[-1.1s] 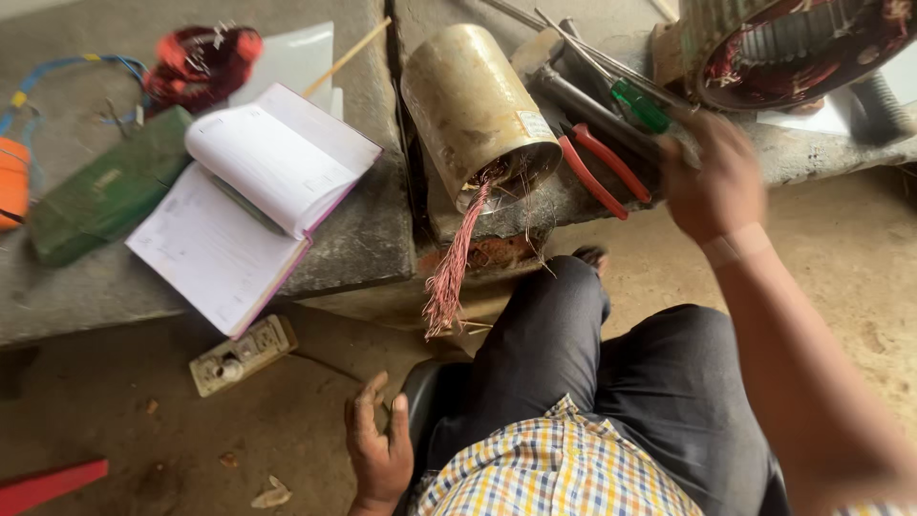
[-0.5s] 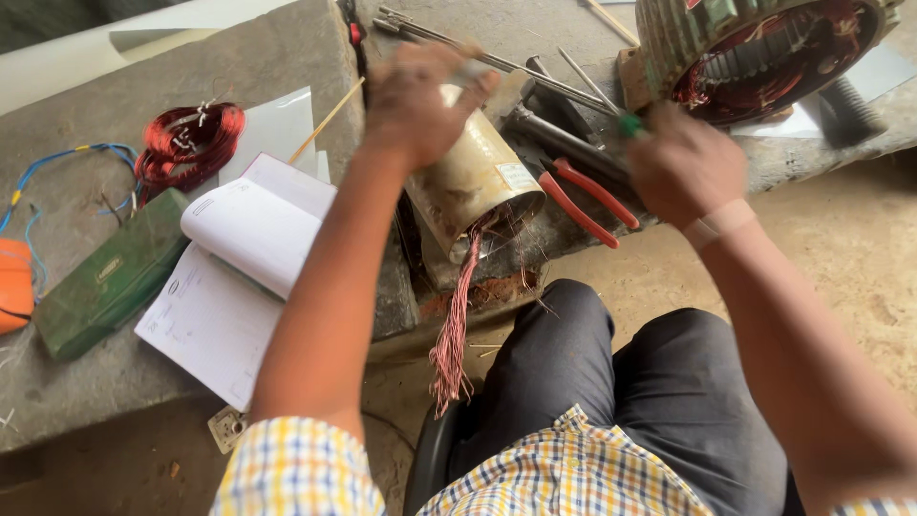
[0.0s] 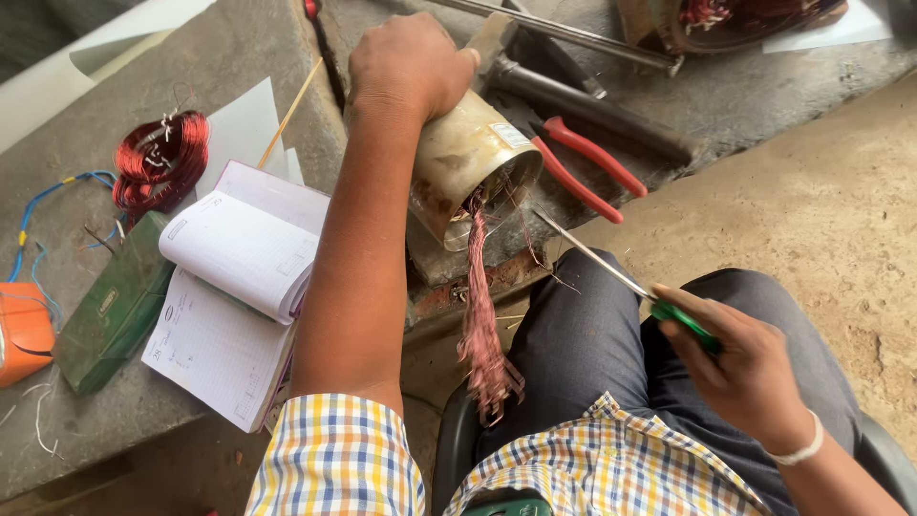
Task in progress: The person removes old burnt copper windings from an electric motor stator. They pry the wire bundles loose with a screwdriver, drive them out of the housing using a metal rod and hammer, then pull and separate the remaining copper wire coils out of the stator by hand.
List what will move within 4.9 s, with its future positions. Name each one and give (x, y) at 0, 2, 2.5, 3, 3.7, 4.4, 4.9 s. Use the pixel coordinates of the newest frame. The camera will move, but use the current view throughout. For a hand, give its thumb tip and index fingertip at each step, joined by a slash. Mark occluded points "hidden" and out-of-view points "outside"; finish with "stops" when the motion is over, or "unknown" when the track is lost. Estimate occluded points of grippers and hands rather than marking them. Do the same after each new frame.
beige cylindrical motor stator with copper windings: (466, 155) hidden (429, 184) (465, 171) (464, 163) (468, 164) (473, 173)
green-handled screwdriver: (638, 291) (554, 226) (554, 227) (589, 249) (577, 227) (572, 231) (567, 226)
right hand: (664, 329)/(660, 288) (588, 258)/(565, 231) (592, 271)/(568, 241) (620, 274)/(596, 242) (608, 263)/(589, 226) (604, 260)/(572, 233) (585, 252)/(559, 228)

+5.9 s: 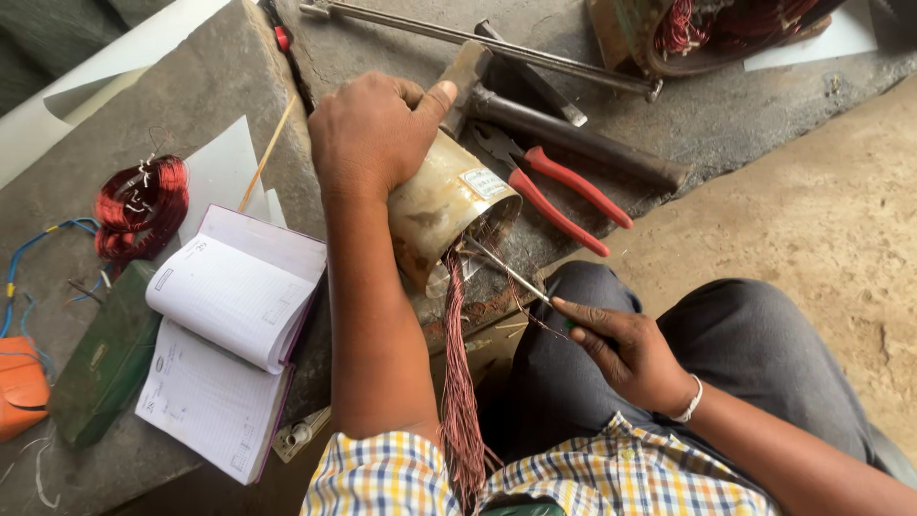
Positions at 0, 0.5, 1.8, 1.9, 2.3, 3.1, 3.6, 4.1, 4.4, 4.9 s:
beige cylindrical motor stator with copper windings: (444, 198) (436, 199) (436, 208) (431, 212) (422, 214) (438, 212) (440, 209) (438, 208) (456, 195) (465, 191)
green-handled screwdriver: (542, 297) (545, 297) (565, 316) (559, 317) (546, 303) (539, 316) (523, 317) (516, 313) (528, 320) (513, 313)
left hand: (454, 86)/(424, 106) (440, 99)/(409, 109) (427, 123)/(396, 126) (415, 128)/(389, 130) (401, 142)/(388, 142) (426, 129)/(406, 132) (429, 124)/(406, 131) (434, 118)/(408, 119) (454, 102)/(432, 100) (456, 97)/(438, 101)
right hand: (574, 336)/(560, 299) (565, 331)/(556, 290) (599, 356)/(576, 305) (592, 357)/(571, 310) (567, 333)/(561, 297) (560, 353)/(559, 321) (530, 341)/(527, 316) (514, 336)/(514, 310) (542, 325)/(516, 307) (530, 313)/(522, 319)

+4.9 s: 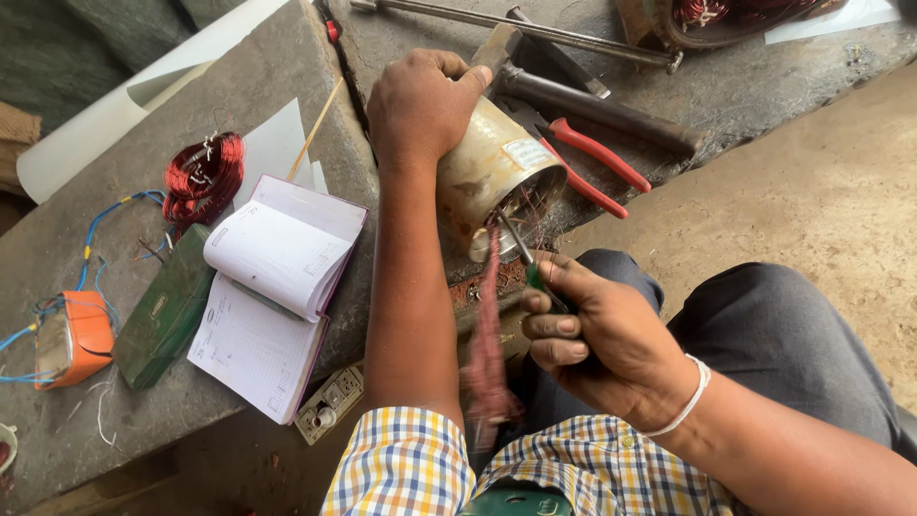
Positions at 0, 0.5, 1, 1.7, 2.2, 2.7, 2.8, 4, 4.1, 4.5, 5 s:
green-handled screwdriver: (532, 267) (592, 273) (583, 268) (590, 264) (586, 258) (585, 281) (585, 282) (568, 272) (566, 268) (578, 265) (561, 268)
left hand: (486, 70)/(470, 76) (481, 66)/(460, 72) (479, 68)/(458, 73) (470, 77)/(452, 84) (482, 78)/(462, 91) (483, 82)/(461, 95) (483, 83)/(461, 96) (483, 70)/(468, 79) (482, 68)/(467, 79) stops
right hand: (547, 266)/(540, 272) (612, 313)/(602, 272) (611, 325)/(600, 269) (641, 346)/(607, 267) (598, 306)/(582, 250) (598, 304)/(575, 274) (603, 307)/(575, 281) (587, 286)/(585, 317) (583, 282)/(582, 314) (584, 279)/(586, 294) (573, 284)/(569, 311)

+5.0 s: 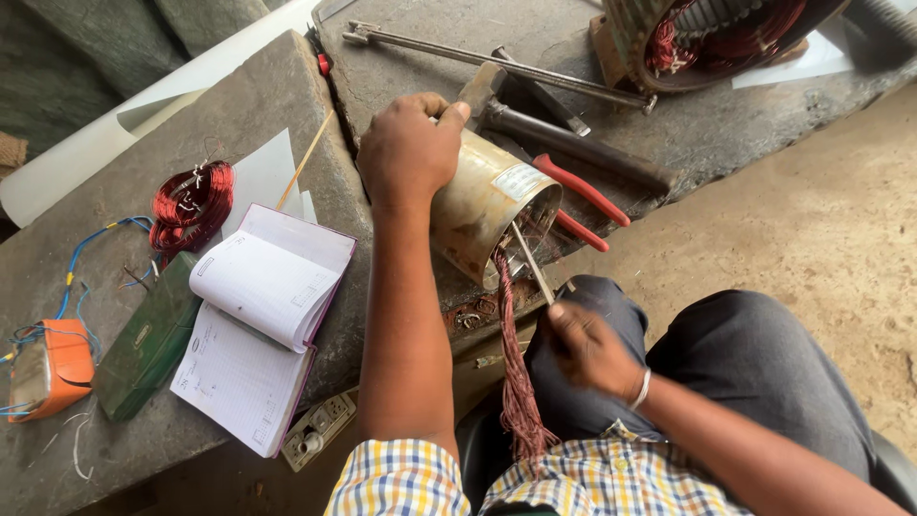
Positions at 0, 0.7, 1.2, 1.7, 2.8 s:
green-handled screwdriver: (547, 295) (575, 288) (547, 302) (603, 256) (551, 280)
left hand: (463, 106)/(449, 112) (475, 111)/(461, 117) (473, 113)/(463, 124) (480, 114)/(467, 124) (480, 115)/(461, 114)
right hand: (559, 311)/(556, 338) (570, 309)/(580, 309) (554, 315)/(547, 327) (615, 276)/(631, 260) (561, 300)/(567, 285)

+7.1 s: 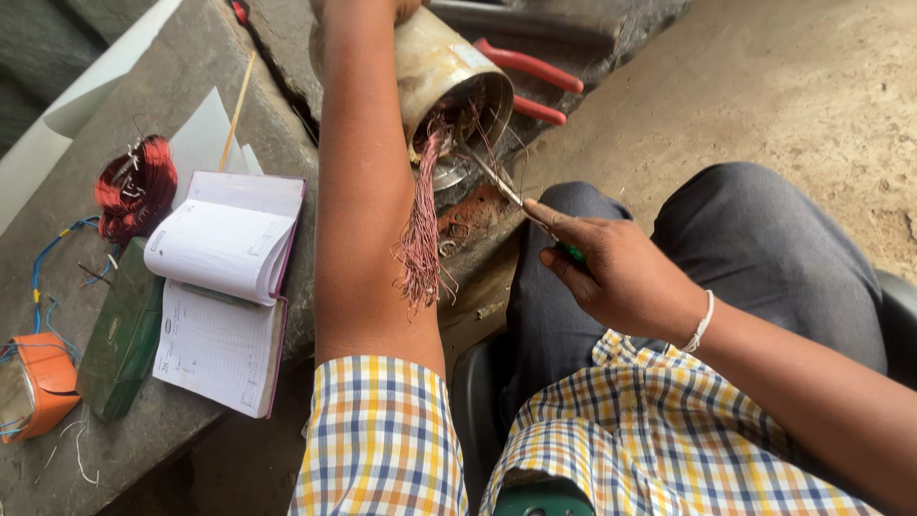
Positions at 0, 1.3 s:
green-handled screwdriver: (527, 209) (481, 217)
right hand: (545, 265)/(523, 201) (475, 224)/(474, 236)

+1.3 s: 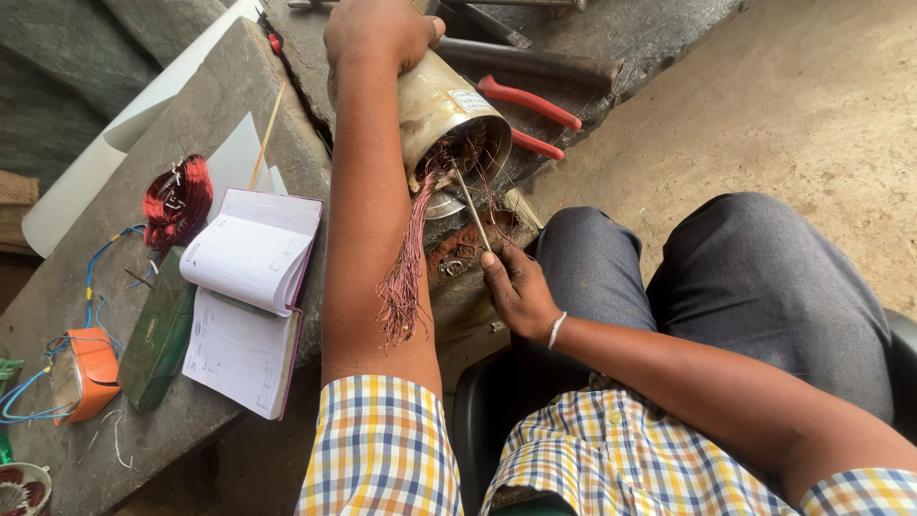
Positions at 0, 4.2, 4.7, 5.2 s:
green-handled screwdriver: (484, 241) (500, 198) (494, 128) (506, 208)
right hand: (478, 248)/(478, 258) (511, 233)/(501, 187) (512, 150)/(499, 126) (511, 240)/(504, 190)

